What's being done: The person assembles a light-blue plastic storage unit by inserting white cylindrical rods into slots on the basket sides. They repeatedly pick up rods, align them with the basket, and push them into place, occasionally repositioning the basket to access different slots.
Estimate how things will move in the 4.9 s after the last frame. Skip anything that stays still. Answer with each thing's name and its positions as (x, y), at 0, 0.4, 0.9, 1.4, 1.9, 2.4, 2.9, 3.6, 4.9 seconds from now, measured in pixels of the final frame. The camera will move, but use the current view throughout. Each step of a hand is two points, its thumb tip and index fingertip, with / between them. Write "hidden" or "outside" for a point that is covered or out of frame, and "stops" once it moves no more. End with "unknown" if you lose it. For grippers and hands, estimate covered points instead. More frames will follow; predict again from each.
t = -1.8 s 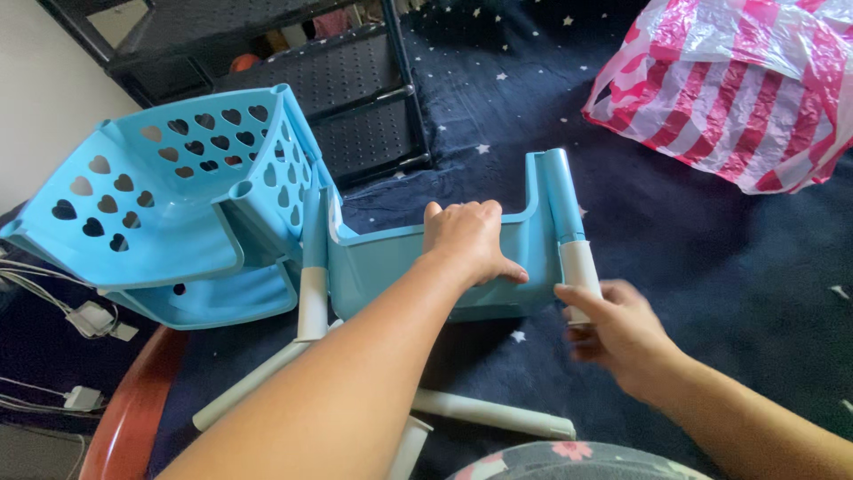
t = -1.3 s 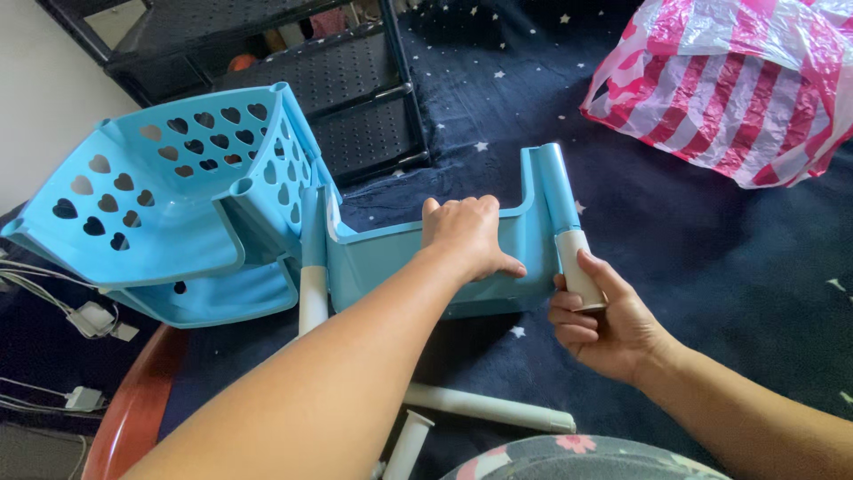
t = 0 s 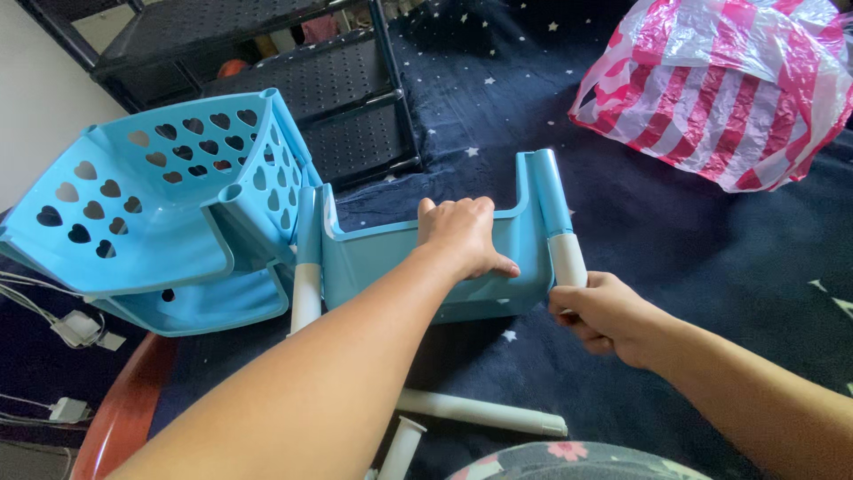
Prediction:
right hand: (552, 309)/(559, 302) (560, 306)/(562, 298) (544, 318)/(577, 298) (577, 317)/(557, 306) (551, 310)/(565, 311) (544, 309)/(570, 299) (554, 312)/(557, 298) (561, 312)/(557, 299) (571, 293)/(549, 295)

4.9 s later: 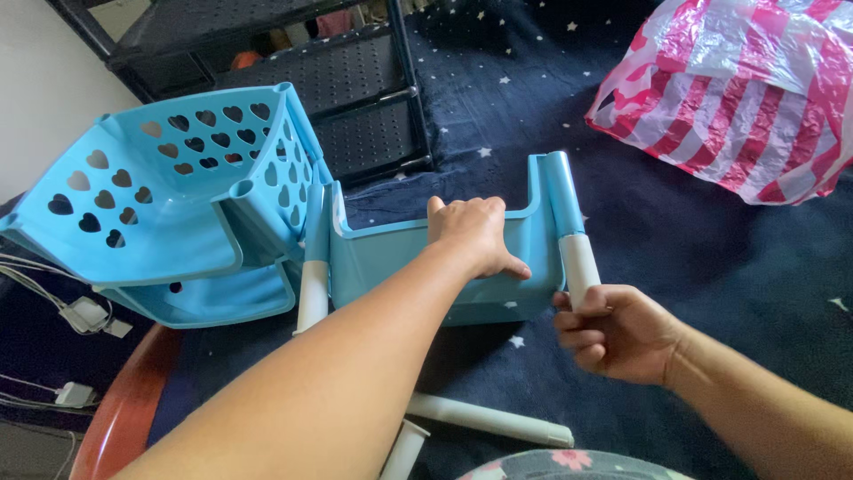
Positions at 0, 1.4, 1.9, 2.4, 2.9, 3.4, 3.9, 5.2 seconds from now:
right hand: (579, 300)/(556, 300) (589, 310)/(576, 306) (565, 290)/(563, 309) (554, 313)/(567, 311) (593, 300)/(574, 303) (558, 300)/(584, 274) (560, 283)/(562, 294) (563, 302)/(569, 291)

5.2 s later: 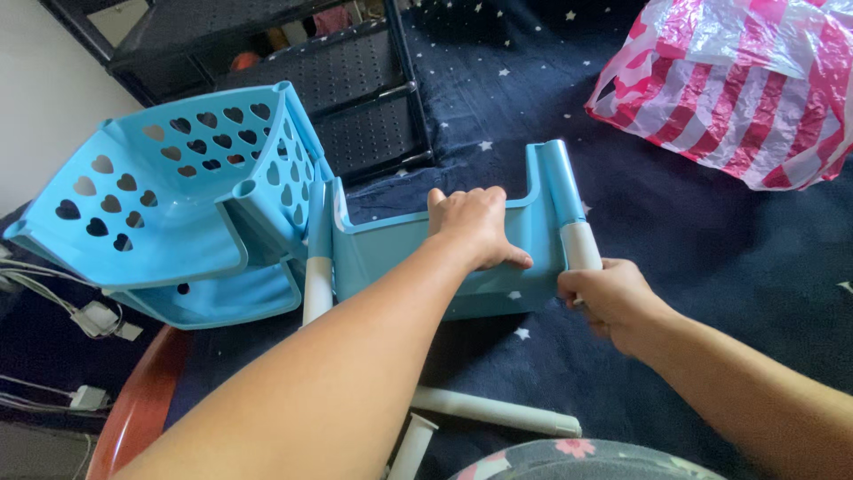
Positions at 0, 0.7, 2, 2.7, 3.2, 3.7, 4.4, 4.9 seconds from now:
light-blue plastic basket with solid base: (446, 257) (445, 251) (429, 261) (441, 260) stops
short white flanged tube: (581, 257) (580, 254) (499, 374) stops
short white flanged tube: (412, 448) (412, 448) outside (573, 298) (569, 254) (575, 255) (570, 254) (568, 252)
left hand: (532, 272)/(497, 220) (532, 263)/(497, 212) (412, 290)/(430, 198) (422, 305)/(427, 191) (416, 303)/(421, 194) stops
right hand: (563, 294)/(569, 283) (556, 281)/(569, 276) (428, 478)/(414, 450) (574, 294)/(590, 301) (578, 244)/(571, 269) (562, 281)/(585, 268) (558, 280)/(582, 262) (581, 259)/(561, 257)

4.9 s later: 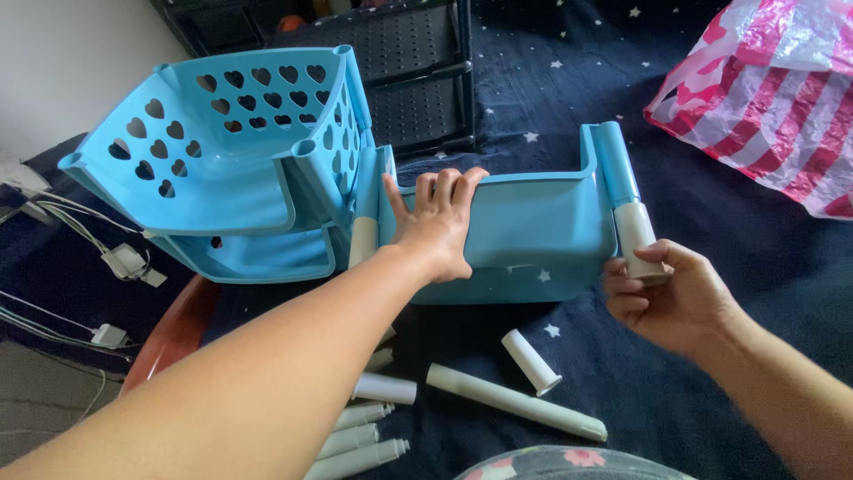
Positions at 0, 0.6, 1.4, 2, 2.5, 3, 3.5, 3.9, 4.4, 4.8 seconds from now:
right hand: (642, 254)/(615, 252) (629, 264)/(627, 271) (617, 273)/(620, 275) (616, 262)/(648, 262) (666, 230)/(625, 250) (629, 239)/(642, 261) (672, 229)/(624, 244) (624, 256)/(670, 248) (662, 239)/(628, 258) (686, 245)/(641, 272)

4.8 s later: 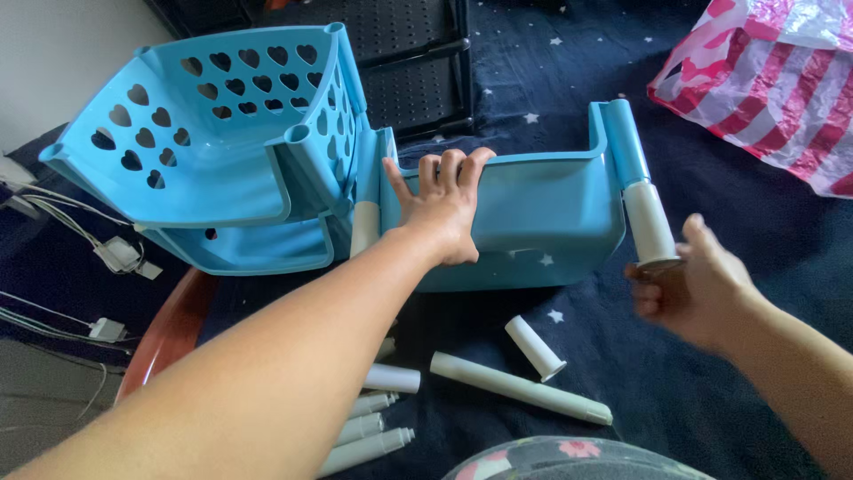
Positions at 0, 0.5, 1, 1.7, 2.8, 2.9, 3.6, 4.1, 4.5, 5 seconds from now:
light-blue plastic basket with solid base: (504, 217) (507, 215) (514, 206) (491, 211) stops
short white flanged tube: (650, 225) (649, 213) (635, 208) (646, 209) (641, 210) stops
left hand: (469, 262)/(489, 153) (490, 258)/(486, 150) (645, 133)/(588, 91) (639, 148)/(588, 96) (641, 146)/(588, 95) (643, 147)/(591, 94) (636, 148)/(585, 100) (636, 151)/(584, 96) (636, 152)/(585, 97) (639, 152)/(590, 100)
right hand: (698, 229)/(650, 258) (628, 235)/(669, 221) (619, 242)/(654, 228) (643, 208)/(618, 225) (635, 232)/(625, 245) (617, 238)/(636, 240) (642, 234)/(618, 242) (615, 249)/(613, 244) (637, 244)/(622, 238) (620, 236)/(617, 238)

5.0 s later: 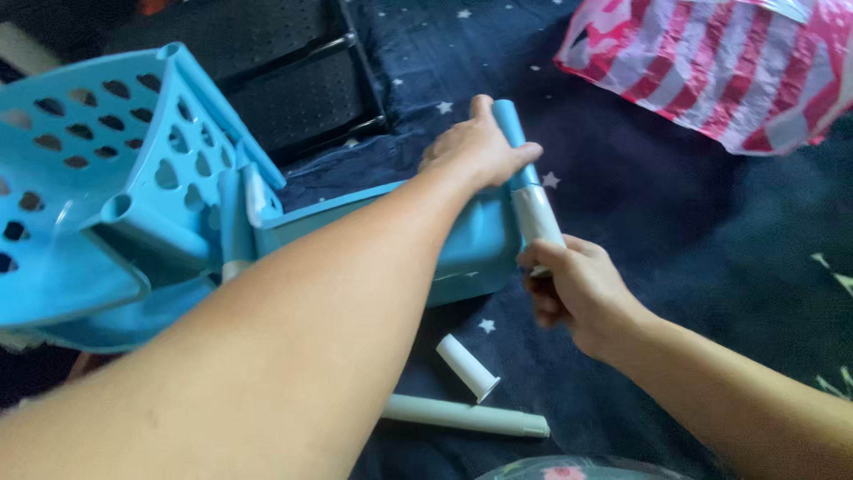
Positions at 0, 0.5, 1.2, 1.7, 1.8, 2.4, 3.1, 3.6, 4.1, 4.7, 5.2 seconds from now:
right hand: (522, 258)/(524, 254) (536, 252)/(530, 254) (518, 270)/(541, 236) (526, 269)/(529, 240) (523, 266)/(519, 243) (521, 265)/(522, 249) (511, 258)/(542, 239) (519, 262)/(520, 236) (517, 262)/(543, 241) (518, 265)/(524, 244) (511, 252)/(526, 227)

